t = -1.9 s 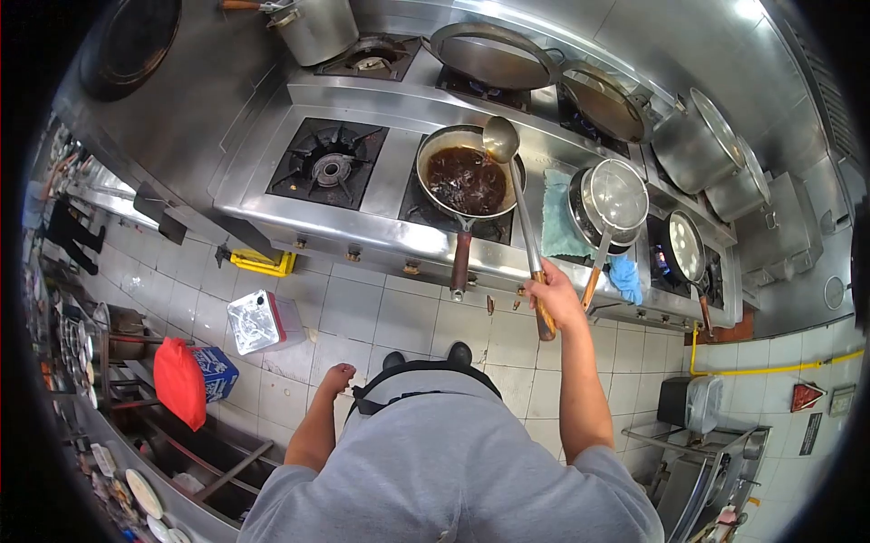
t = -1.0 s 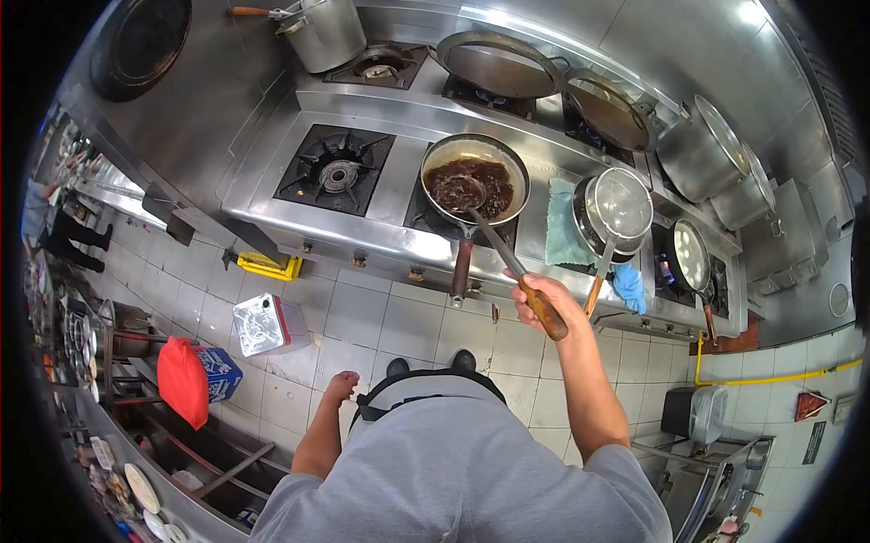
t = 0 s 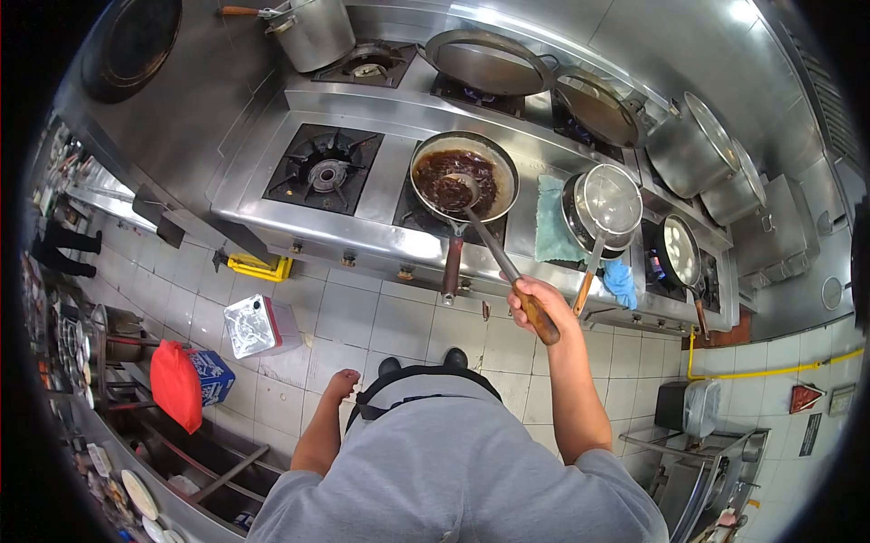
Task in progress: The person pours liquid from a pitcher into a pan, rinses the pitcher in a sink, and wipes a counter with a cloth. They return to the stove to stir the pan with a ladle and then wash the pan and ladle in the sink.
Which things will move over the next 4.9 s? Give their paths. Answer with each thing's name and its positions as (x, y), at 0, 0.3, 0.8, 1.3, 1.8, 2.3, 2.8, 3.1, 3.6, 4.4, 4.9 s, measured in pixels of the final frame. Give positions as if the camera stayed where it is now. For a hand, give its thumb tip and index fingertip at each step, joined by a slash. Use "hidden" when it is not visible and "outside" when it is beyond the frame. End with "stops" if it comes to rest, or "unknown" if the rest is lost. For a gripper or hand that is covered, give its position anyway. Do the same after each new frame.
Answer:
steel ladle with wooden handle: (489, 242) (488, 241) (507, 217) (490, 237) (503, 246) (523, 226) (509, 232) (510, 228) (497, 220) (510, 236) (522, 227)
right hand: (521, 284)/(506, 280) (507, 296)/(496, 282) (509, 280)/(514, 252) (504, 283)/(496, 272) (514, 310)/(508, 292) (506, 320)/(513, 302) (505, 312)/(510, 308) (513, 296)/(518, 290) (499, 275)/(502, 270) (520, 307)/(517, 291) (525, 292)/(526, 274)

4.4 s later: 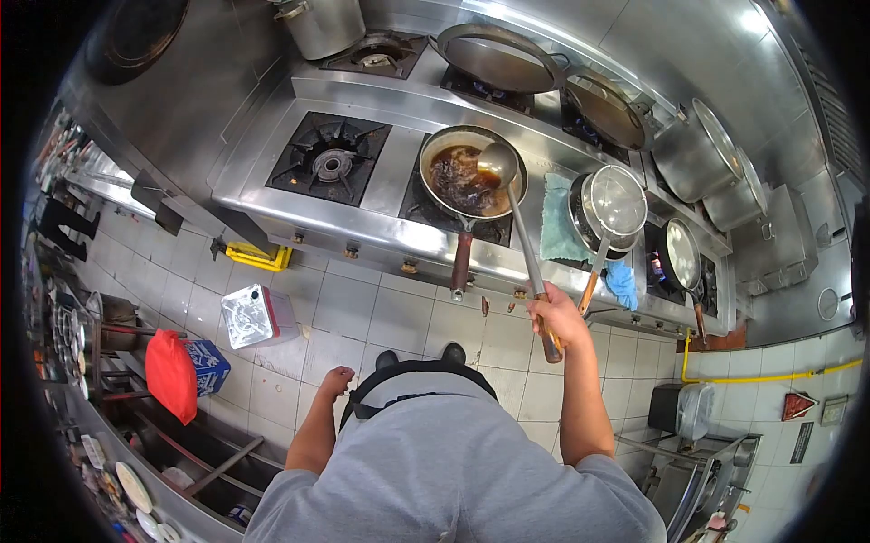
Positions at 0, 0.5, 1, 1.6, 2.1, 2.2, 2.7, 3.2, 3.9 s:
steel ladle with wooden handle: (522, 233) (532, 224) (524, 245) (480, 224) (514, 237) (514, 249) (512, 245) (517, 252) (534, 421)
left hand: (354, 372)/(353, 373) (352, 373)/(352, 374) (349, 374)/(349, 375) (345, 374)/(345, 374) (349, 382)/(349, 382) (348, 380)/(348, 381) (345, 375)/(344, 376) (354, 362)/(353, 364) (417, 389)/(411, 385)
right hand: (530, 305)/(526, 289) (534, 290)/(535, 272) (536, 294)/(534, 293) (502, 267)/(490, 258) (520, 297)/(519, 280) (521, 302)/(517, 287) (499, 324)/(511, 291) (503, 325)/(510, 308) (528, 473)/(530, 473)

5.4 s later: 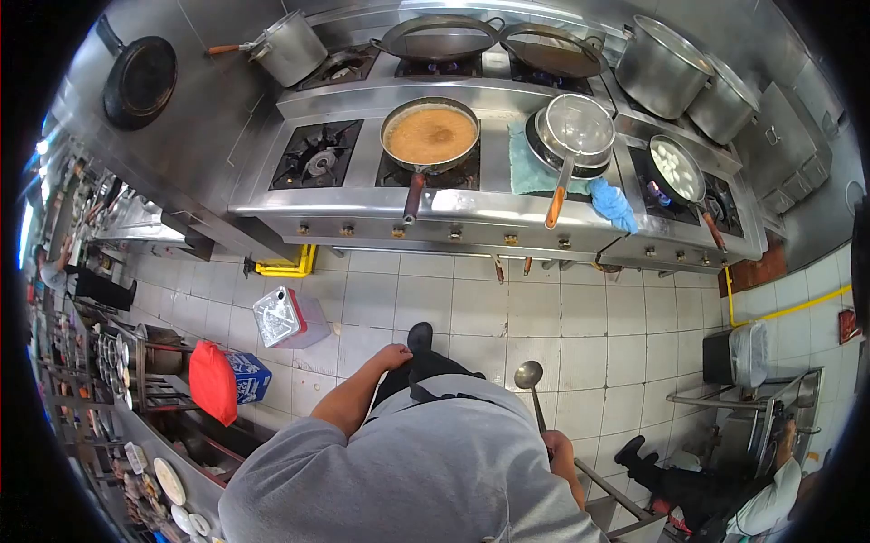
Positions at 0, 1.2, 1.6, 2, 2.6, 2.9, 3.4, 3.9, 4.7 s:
steel ladle with wooden handle: (537, 407) (425, 175) (395, 170) (401, 176) (395, 173) (391, 173) (386, 169) (393, 169) (438, 135)
left hand: (413, 356)/(409, 356) (418, 204)/(439, 222) (405, 195)/(413, 200) (403, 210)/(406, 204) (402, 211)/(401, 203) (395, 210)/(399, 202) (382, 217)/(387, 211) (384, 211)/(390, 205) (458, 167)/(457, 162)
right hand: (532, 441)/(535, 445) (423, 214)/(436, 194) (393, 215)/(401, 196) (450, 213)/(447, 202) (455, 140)/(451, 113) (435, 137)/(415, 105) (457, 79)/(447, 41) (571, 143)/(477, 127) (455, 187)/(446, 196)

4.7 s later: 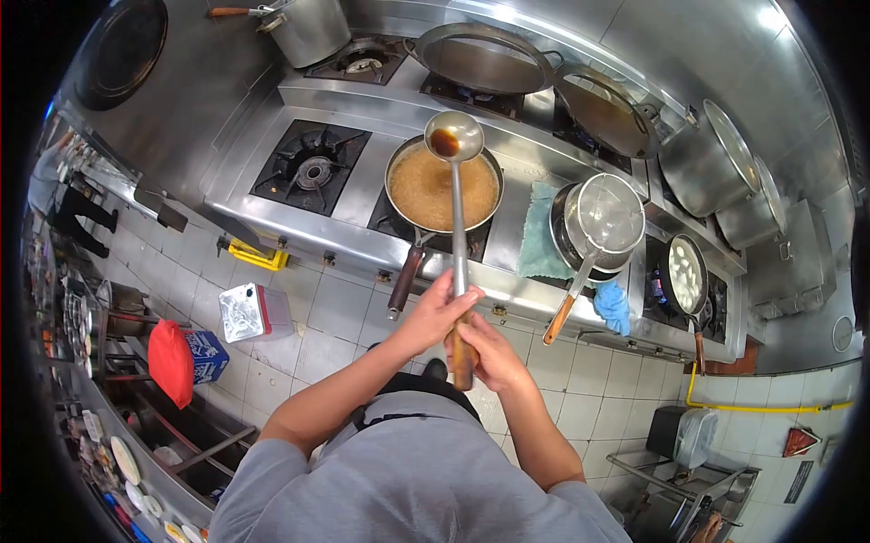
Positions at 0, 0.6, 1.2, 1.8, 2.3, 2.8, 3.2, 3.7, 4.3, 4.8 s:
steel ladle with wooden handle: (459, 238) (493, 266) (506, 273) (623, 374) (532, 476) (521, 477) (523, 476) (534, 516) outside outside
frying pan with dark red handle: (443, 186) (443, 186) (443, 186) (443, 186) (443, 186) (443, 186) (443, 186) (452, 179) (653, 286) (725, 402)
left hand: (473, 294)/(472, 274) (491, 458)/(506, 433) (517, 451)/(537, 431) (410, 315)/(415, 318) (381, 272)/(385, 276) (380, 274)/(380, 271) (402, 275)/(423, 295) (444, 280)/(441, 270) (649, 434)/(647, 435) (708, 474)/(707, 473)
right hand: (464, 324)/(450, 320) (505, 357)/(514, 341) (509, 358)/(511, 339) (552, 479)/(554, 454) (498, 496)/(499, 496) (492, 492)/(490, 496) (491, 487)/(491, 488) (500, 523)/(498, 525) outside outside

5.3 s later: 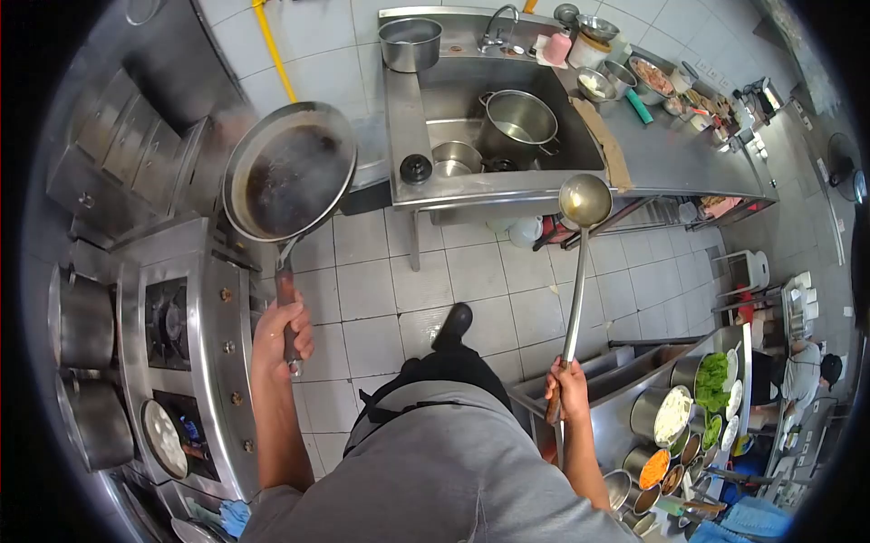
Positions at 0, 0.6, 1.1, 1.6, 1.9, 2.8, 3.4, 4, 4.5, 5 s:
steel ladle with wooden handle: (578, 292) (590, 176) (595, 190) (600, 200) stops
frying pan with dark red handle: (290, 174) (419, 103) (456, 103) (466, 107) (470, 108) (472, 112) (473, 107) (473, 104) (477, 102) (483, 103)
left hand: (297, 305)/(297, 300) (421, 181)/(415, 182) (443, 171)/(438, 170) (448, 172)/(442, 170) (451, 175)/(446, 172) (448, 185)/(443, 181) stops
right hand: (555, 367)/(556, 366) (580, 241)/(581, 240) (576, 247)/(576, 248) (578, 253)/(577, 253) stops

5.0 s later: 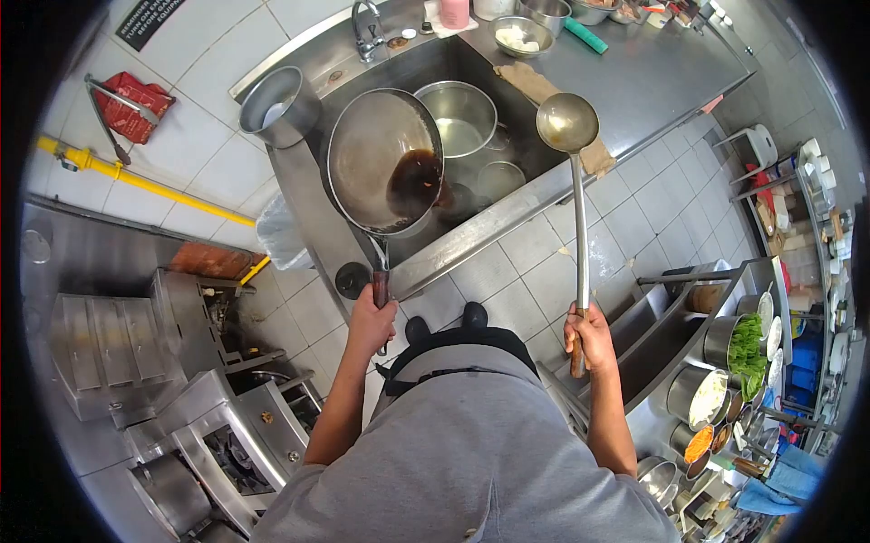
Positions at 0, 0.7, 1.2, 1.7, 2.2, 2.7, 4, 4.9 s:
steel ladle with wooden handle: (582, 231) (581, 228) (582, 225) (586, 203) (525, 126) (492, 126) (484, 130) (484, 130)
frying pan with dark red handle: (385, 163) (403, 165) (419, 164) (413, 121) (438, 109) (445, 105) stops
chrome gooseneck faucet: (366, 27) (366, 27) (366, 27) (366, 27) (366, 27) (366, 27) (357, 18) (331, 39)
small round black lid: (352, 281) (352, 281) (352, 281) (352, 281) (352, 281) (352, 281) (352, 281) (400, 212)
left hand: (395, 303)/(387, 298) (397, 305)/(386, 301) (396, 305)/(385, 294) (422, 271)/(410, 263) (496, 171)/(494, 174) (449, 237)/(452, 213) (338, 284)/(321, 280) (404, 227)/(368, 189)
right hand: (570, 316)/(571, 315) (570, 313)/(572, 313) (573, 309)/(574, 306) (576, 294)/(578, 290) (562, 197)/(560, 191) (538, 140)/(538, 138) outside (397, 210)/(390, 191)

